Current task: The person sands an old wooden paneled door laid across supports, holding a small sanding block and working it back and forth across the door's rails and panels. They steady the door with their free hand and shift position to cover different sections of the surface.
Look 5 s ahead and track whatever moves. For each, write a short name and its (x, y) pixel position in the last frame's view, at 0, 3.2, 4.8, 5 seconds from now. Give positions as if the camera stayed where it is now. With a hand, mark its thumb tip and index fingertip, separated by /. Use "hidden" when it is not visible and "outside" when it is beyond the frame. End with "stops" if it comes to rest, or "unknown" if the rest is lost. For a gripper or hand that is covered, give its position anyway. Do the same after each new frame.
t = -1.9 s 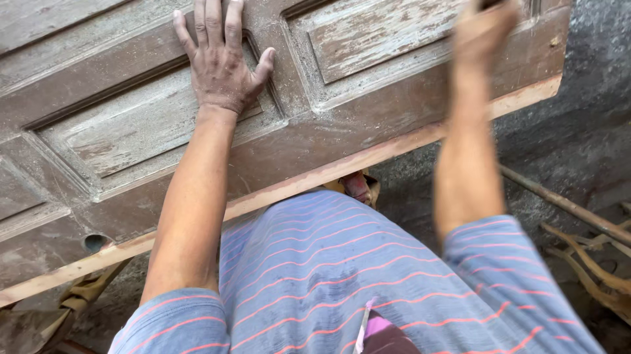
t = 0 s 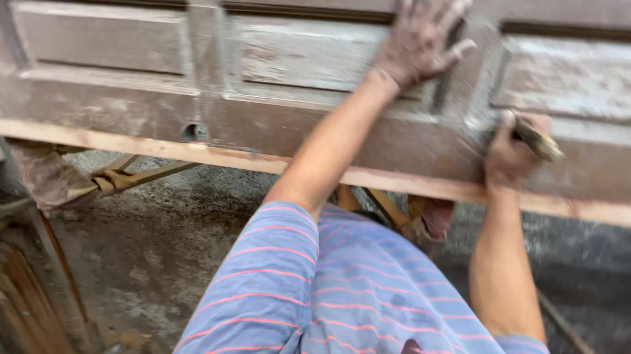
chisel with frayed wooden handle: (534, 139) (383, 69) (342, 92) (376, 113)
left hand: (473, 55)/(469, 4) (219, 12)/outside (241, 11)/outside (236, 5)/outside
right hand: (508, 105)/(515, 111) (379, 48)/(366, 64) (324, 71)/(325, 82) (354, 92)/(362, 97)

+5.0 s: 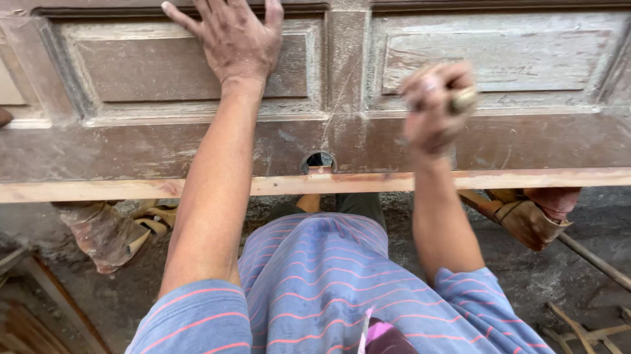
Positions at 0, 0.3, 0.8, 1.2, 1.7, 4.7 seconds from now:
chisel with frayed wooden handle: (457, 100) (490, 59) (518, 78) (433, 91) (404, 137) (566, 124)
left hand: outside outside (234, 4)/outside (213, 9)/outside (244, 44)/(230, 19) unknown
right hand: (429, 79)/(438, 84) (455, 51)/(468, 47) (488, 88)/(498, 94) (419, 112)/(434, 120) (390, 156)/(406, 166) (593, 101)/(572, 105)

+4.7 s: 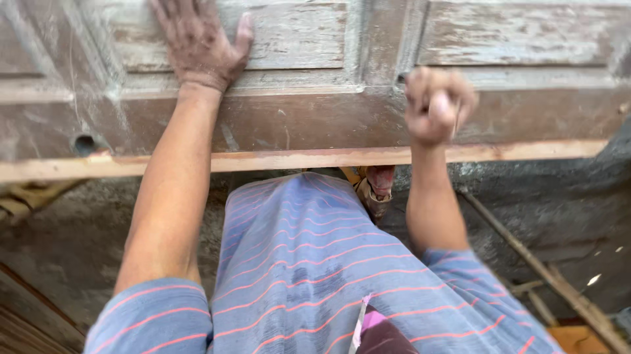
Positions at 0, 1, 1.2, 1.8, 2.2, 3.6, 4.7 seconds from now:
chisel with frayed wooden handle: (434, 96) (446, 23) (421, 104) (438, 39) (429, 16) (418, 117) (416, 1)
right hand: (453, 73)/(440, 76) (461, 41)/(435, 48) (443, 78)/(426, 86) (426, 52)/(413, 62) (413, 56)/(395, 60) (416, 76)/(405, 76) (394, 31)/(391, 39)

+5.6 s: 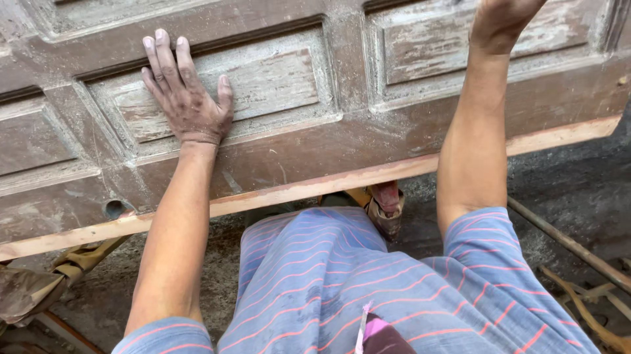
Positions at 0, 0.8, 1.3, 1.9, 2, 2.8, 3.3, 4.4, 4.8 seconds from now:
chisel with frayed wooden handle: hidden outside (371, 55) (369, 110) (376, 112) (300, 144) (234, 134) (167, 118) (102, 107)
left hand: (221, 76)/(180, 39) (232, 83)/(195, 48) (238, 73)/(199, 35) (293, 27)/outside (309, 80)/(285, 38) (296, 149)/(284, 124) (249, 125)/(240, 126) (168, 103)/(167, 108) (113, 94)/(123, 101)

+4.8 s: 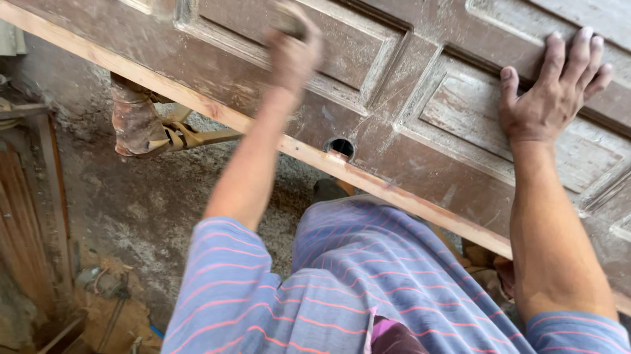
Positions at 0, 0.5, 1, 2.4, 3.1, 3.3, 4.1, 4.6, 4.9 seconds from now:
chisel with frayed wooden handle: (290, 24) (314, 28) (314, 46) (259, 2) (280, 15) (306, 27) (362, 45) (305, 72) (358, 121)
left hand: (308, 22)/(309, 32) (329, 26)/(331, 33) (350, 49)/(342, 51) (294, 1)/(296, 12) (293, 0)/(293, 12) (316, 15)/(314, 21) (359, 27)/(358, 49) (323, 66)/(321, 60) (375, 130)/(368, 129)
right hand: (506, 69)/(551, 40) (511, 76)/(558, 42) (499, 80)/(543, 47) (514, 82)/(554, 50) (505, 72)/(549, 39) (501, 62)/(550, 29) (521, 73)/(564, 38) (523, 59)/(572, 25) (526, 56)/(564, 21)

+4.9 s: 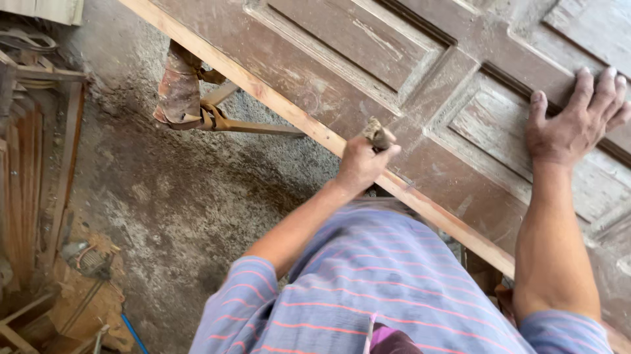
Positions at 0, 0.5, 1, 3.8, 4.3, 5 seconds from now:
chisel with frayed wooden handle: (378, 137) (390, 148) (405, 154) (368, 94) (399, 74) (434, 156)
left hand: (392, 147)/(386, 145) (378, 163)/(390, 115) (319, 77)/(314, 55) unknown
right hand: (543, 104)/(581, 78) (385, 171)/(393, 150) (384, 149)/(393, 141) (351, 96)/(363, 105) (394, 76)/(404, 82) (414, 141)/(427, 139)

